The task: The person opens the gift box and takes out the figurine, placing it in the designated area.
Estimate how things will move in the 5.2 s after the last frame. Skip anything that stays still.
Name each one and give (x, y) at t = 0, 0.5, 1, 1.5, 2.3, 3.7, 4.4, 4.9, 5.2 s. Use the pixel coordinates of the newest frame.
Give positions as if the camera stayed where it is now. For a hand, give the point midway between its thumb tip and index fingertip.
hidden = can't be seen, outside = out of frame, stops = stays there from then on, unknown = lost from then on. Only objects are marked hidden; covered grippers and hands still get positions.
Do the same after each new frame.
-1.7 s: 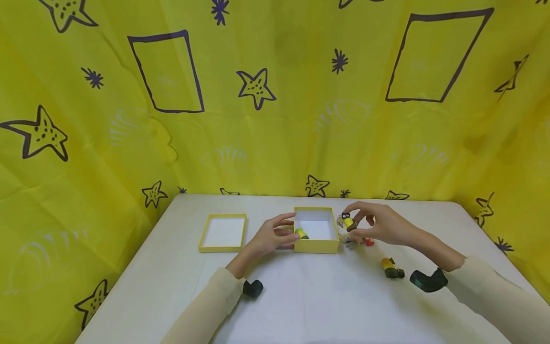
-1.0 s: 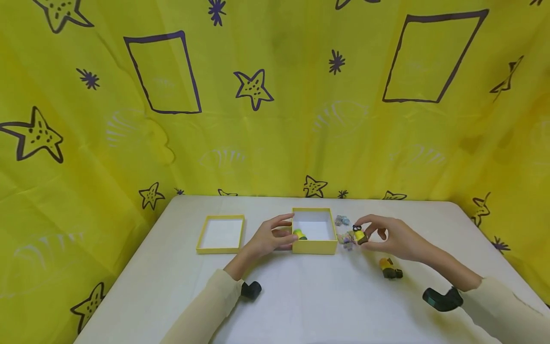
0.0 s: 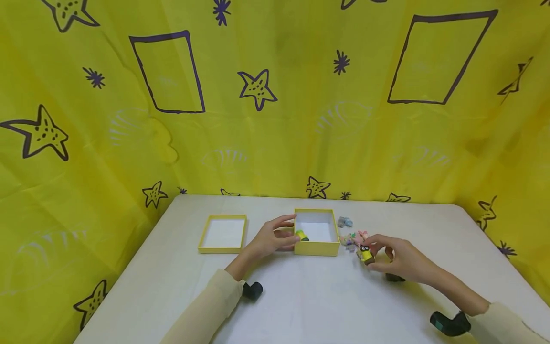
yellow and black toy truck: (367, 255) (369, 262) (371, 266) (373, 267) (373, 268) stops
right hand: (370, 257) (372, 264) (374, 269) (375, 271) (376, 270) (355, 233) (329, 222) (317, 227) (314, 232)

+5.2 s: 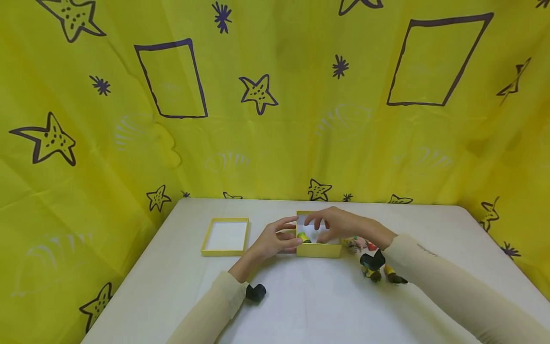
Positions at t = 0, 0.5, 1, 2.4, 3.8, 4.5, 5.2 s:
yellow and green toy truck: (304, 239) (304, 239) (305, 238) (306, 236) (322, 220) (330, 224) (350, 235)
right hand: (316, 234) (311, 238) (310, 240) (311, 239) (327, 223) (335, 227) (356, 237)

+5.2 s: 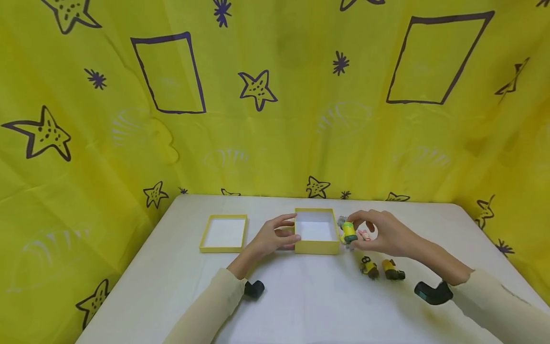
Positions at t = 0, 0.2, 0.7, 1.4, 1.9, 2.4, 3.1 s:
yellow and green toy truck: (348, 232) (352, 236) (354, 250) (350, 260) stops
right hand: (354, 234) (358, 239) (360, 252) (355, 261) stops

